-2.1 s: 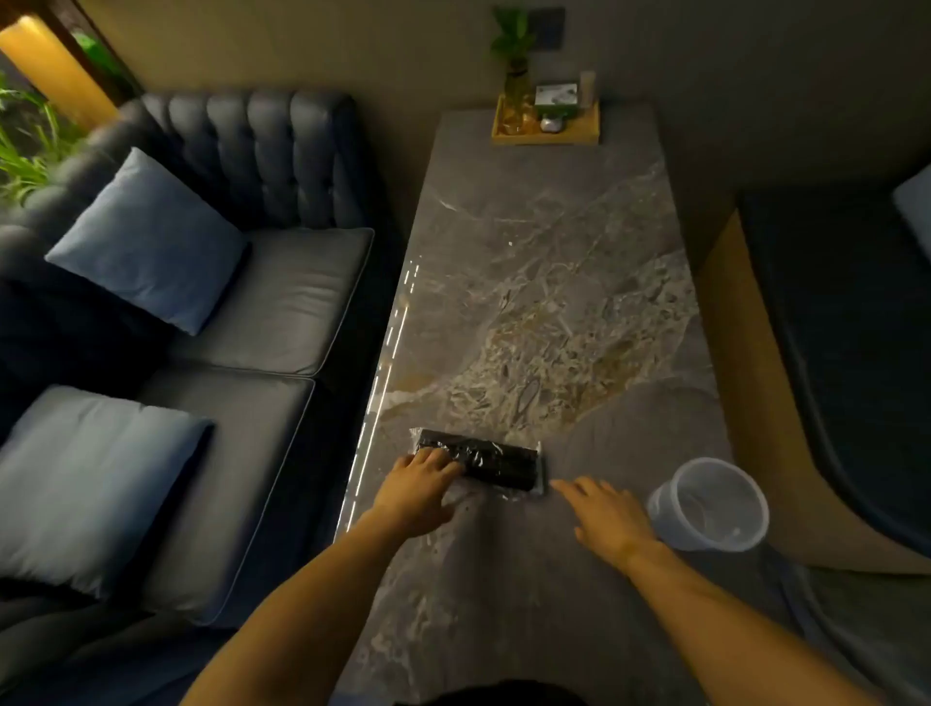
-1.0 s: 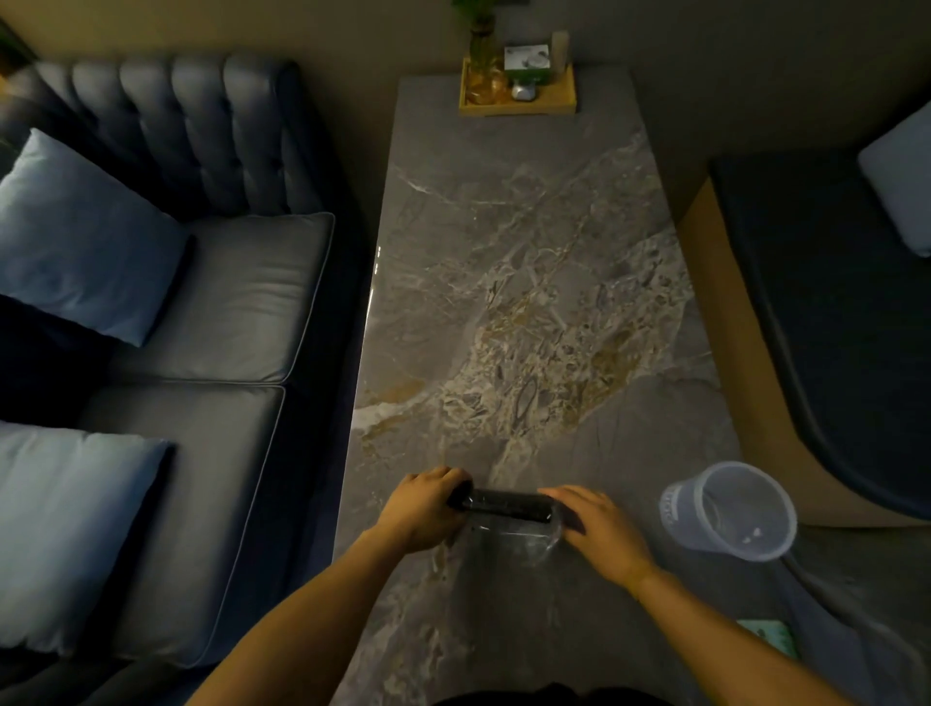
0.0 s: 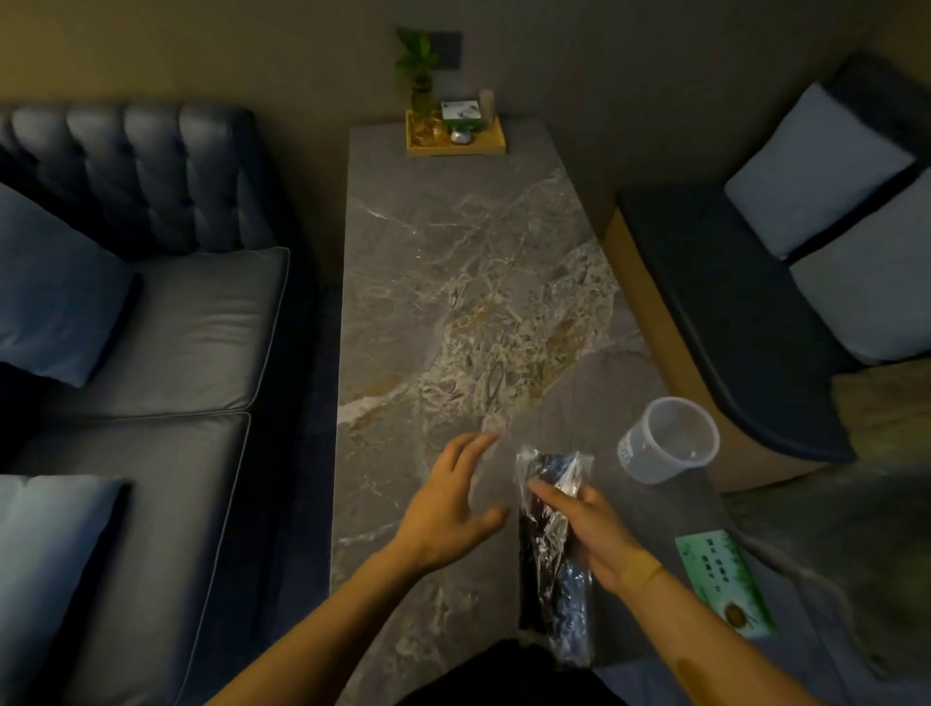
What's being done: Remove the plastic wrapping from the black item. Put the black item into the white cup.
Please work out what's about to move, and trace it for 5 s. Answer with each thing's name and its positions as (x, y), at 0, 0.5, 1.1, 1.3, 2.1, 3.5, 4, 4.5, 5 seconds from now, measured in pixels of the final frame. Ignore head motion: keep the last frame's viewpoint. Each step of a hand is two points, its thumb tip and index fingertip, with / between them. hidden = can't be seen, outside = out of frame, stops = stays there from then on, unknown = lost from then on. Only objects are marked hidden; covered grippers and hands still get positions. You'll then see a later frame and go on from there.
bundle of black straws: (553, 568) (611, 568) (593, 549) (586, 551) (565, 562) (541, 508) (565, 514) (535, 482) (546, 461)
clear plastic wrapping: (554, 556) (620, 555) (596, 522) (586, 526) (582, 552) (559, 506) (581, 516) (539, 471) (573, 444)
left hand: (514, 511)/(511, 444) (569, 474)/(573, 457) (553, 427)/(540, 421) (550, 456)/(542, 454) (564, 480)/(556, 473) (530, 420)/(535, 422) (579, 460)/(556, 434) (477, 539)/(476, 544) (464, 467)/(463, 466)
right hand: (529, 484)/(524, 474) (583, 546)/(557, 483) (573, 542)/(554, 495) (561, 545)/(544, 508) (550, 494)/(555, 462) (629, 449)/(631, 446) (595, 432)/(615, 432) (599, 390)/(610, 396) (691, 390)/(685, 382)

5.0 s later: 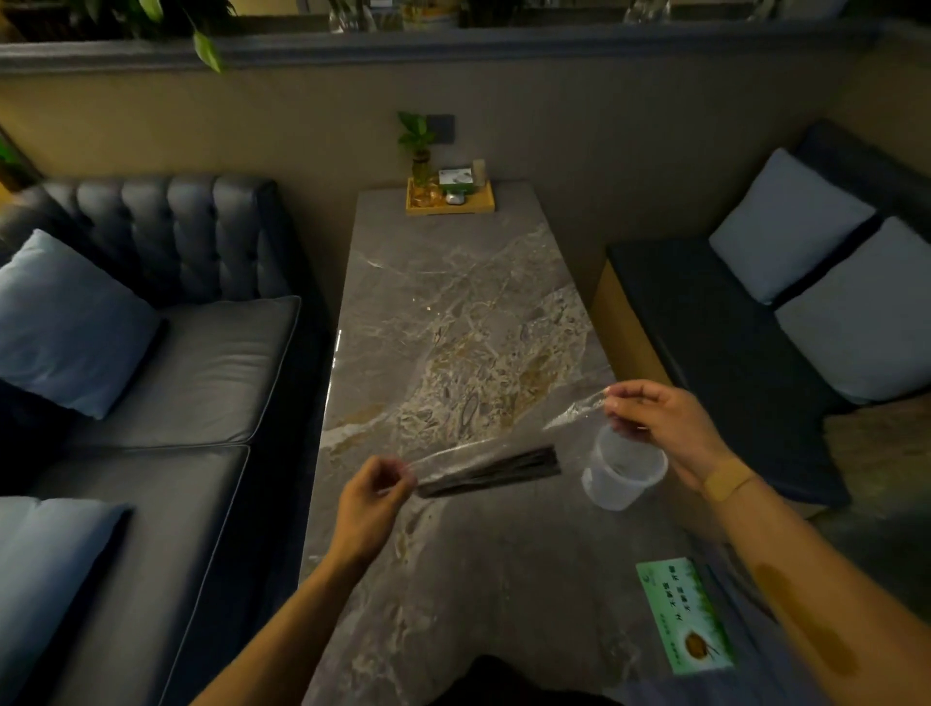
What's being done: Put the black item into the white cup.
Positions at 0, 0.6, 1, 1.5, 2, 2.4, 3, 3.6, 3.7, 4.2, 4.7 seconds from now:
bundle of black straws: (489, 472) (509, 442) (531, 427) (556, 418) (601, 430) (642, 458) stops
clear plastic wrapping: (503, 450) (553, 427) (571, 416) (590, 400) (621, 388) (646, 371) (582, 346) (436, 459) (431, 494) (437, 611) (430, 602)
left hand: (414, 477)/(412, 474) (466, 425)/(462, 408) (501, 378)/(504, 358) (545, 347)/(548, 326) (614, 316)/(625, 295) (656, 291)/(672, 271) (533, 270)/(531, 247) (331, 432)/(325, 426) (328, 472)/(323, 469) (339, 588)/(332, 601) (335, 587)/(329, 580)
right hand: (612, 402)/(607, 395) (665, 408)/(659, 404) (674, 412)/(666, 409) (681, 413)/(675, 411) (687, 426)/(689, 425) (693, 427)/(694, 427) (675, 397)/(676, 396) (541, 435)/(539, 430) (528, 452)/(528, 452) (526, 556)/(521, 547) (515, 552)/(525, 525)

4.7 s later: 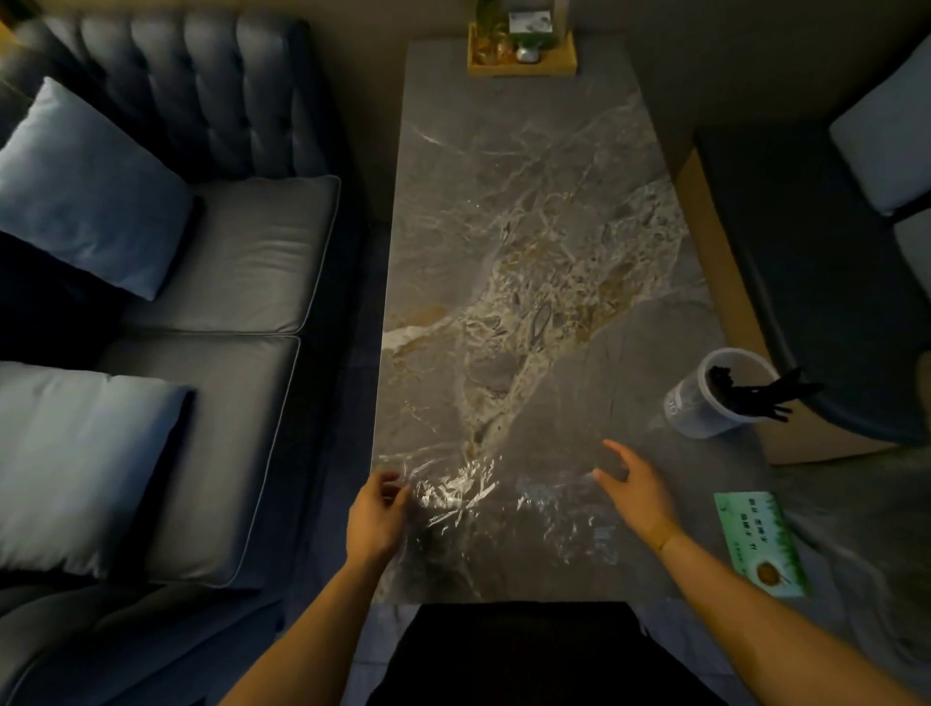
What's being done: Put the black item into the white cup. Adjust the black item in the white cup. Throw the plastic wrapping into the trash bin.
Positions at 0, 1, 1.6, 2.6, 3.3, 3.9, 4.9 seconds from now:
bundle of black straws: (755, 396) (755, 396) (741, 386) (721, 378) stops
left hand: (410, 488)/(403, 481) (745, 432)/(723, 339) (806, 422)/(744, 323) (785, 384)/(744, 332) (764, 381)/(710, 325) (651, 463)/(626, 433) (460, 511)/(450, 448)
right hand: (594, 473)/(602, 447) (769, 435)/(799, 365) (715, 396)/(714, 354) (718, 383)/(713, 354) (711, 401)/(732, 344) (740, 465)/(759, 431) (586, 535)/(612, 533)

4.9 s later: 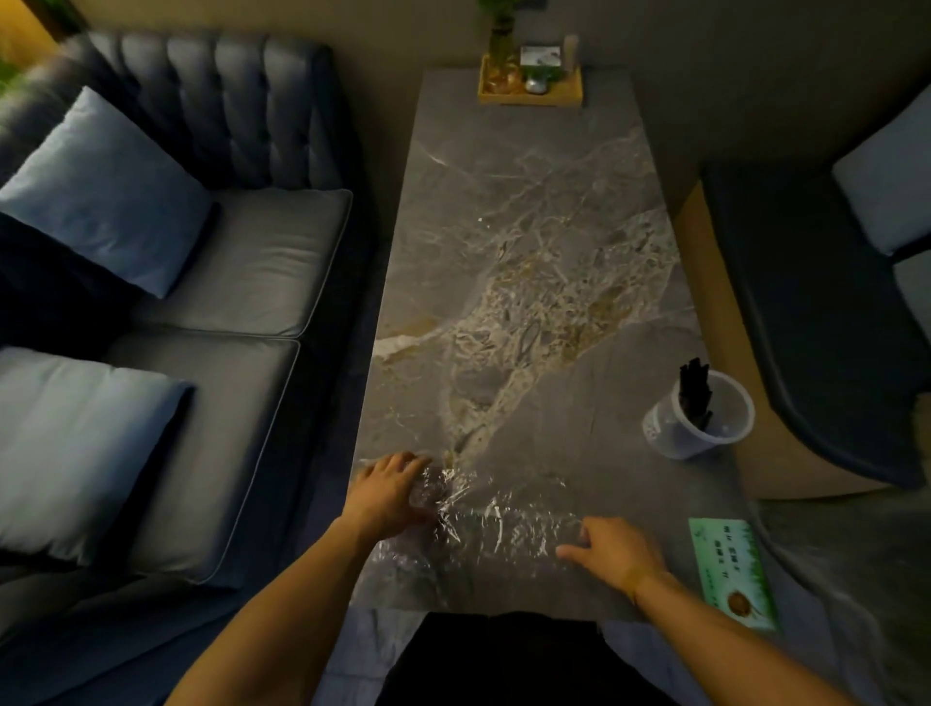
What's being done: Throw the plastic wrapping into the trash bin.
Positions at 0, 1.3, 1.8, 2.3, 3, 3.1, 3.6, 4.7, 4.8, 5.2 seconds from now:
clear plastic wrapping: (487, 527) (549, 472) (659, 523) outside outside outside outside hidden hidden hidden
left hand: (433, 517)/(429, 455) (495, 465)/(498, 459) (591, 491)/(591, 494) (839, 675)/(832, 675) outside outside outside outside outside outside
right hand: (556, 549)/(583, 550) (598, 492)/(604, 475) (706, 556)/(711, 552) outside outside outside outside unknown

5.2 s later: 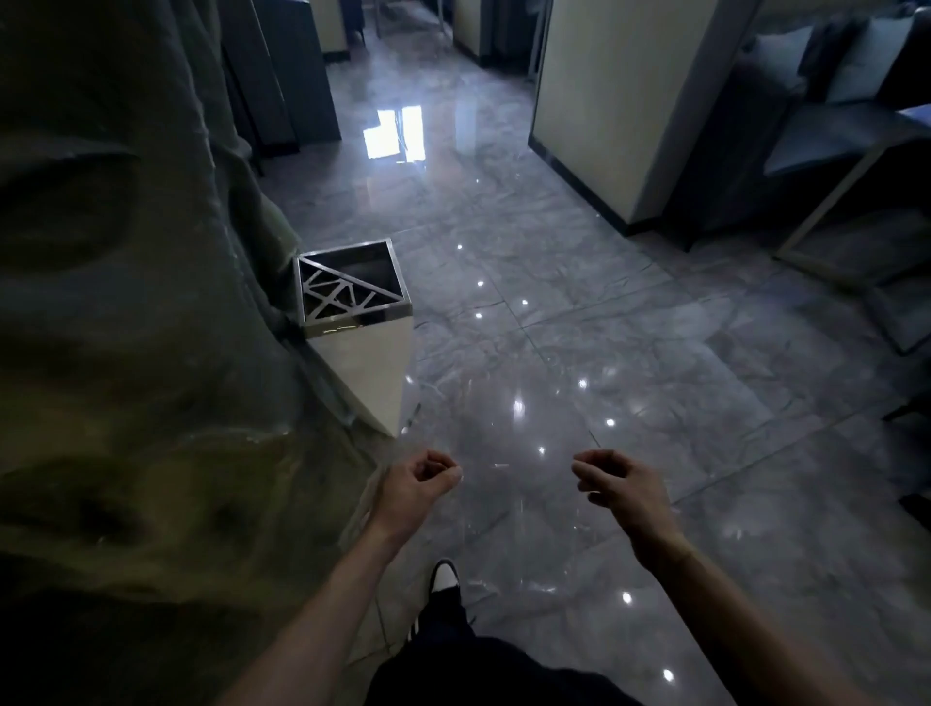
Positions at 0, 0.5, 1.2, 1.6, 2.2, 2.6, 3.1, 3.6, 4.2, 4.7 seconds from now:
clear plastic wrapping: (516, 480) (475, 360) (508, 246) (504, 208) (425, 166) (365, 174) (346, 188) (363, 215) (375, 240) hidden
left hand: (455, 467)/(451, 465) (427, 357)/(424, 351) (470, 243)/(468, 242) (468, 209)/(467, 208) (394, 181)/(393, 176) (346, 196)/(345, 193) (353, 210)/(351, 207) (376, 234)/(375, 230) (385, 260)/(379, 262) (392, 276)/(384, 271)
right hand: (571, 459)/(571, 454) (523, 344)/(522, 341) (544, 231)/(544, 229) (533, 192)/(533, 191) (443, 145)/(442, 146) (372, 155)/(371, 152) (345, 170)/(343, 169) (361, 197)/(358, 200) (365, 218)/(363, 222) (380, 226)/(376, 222)

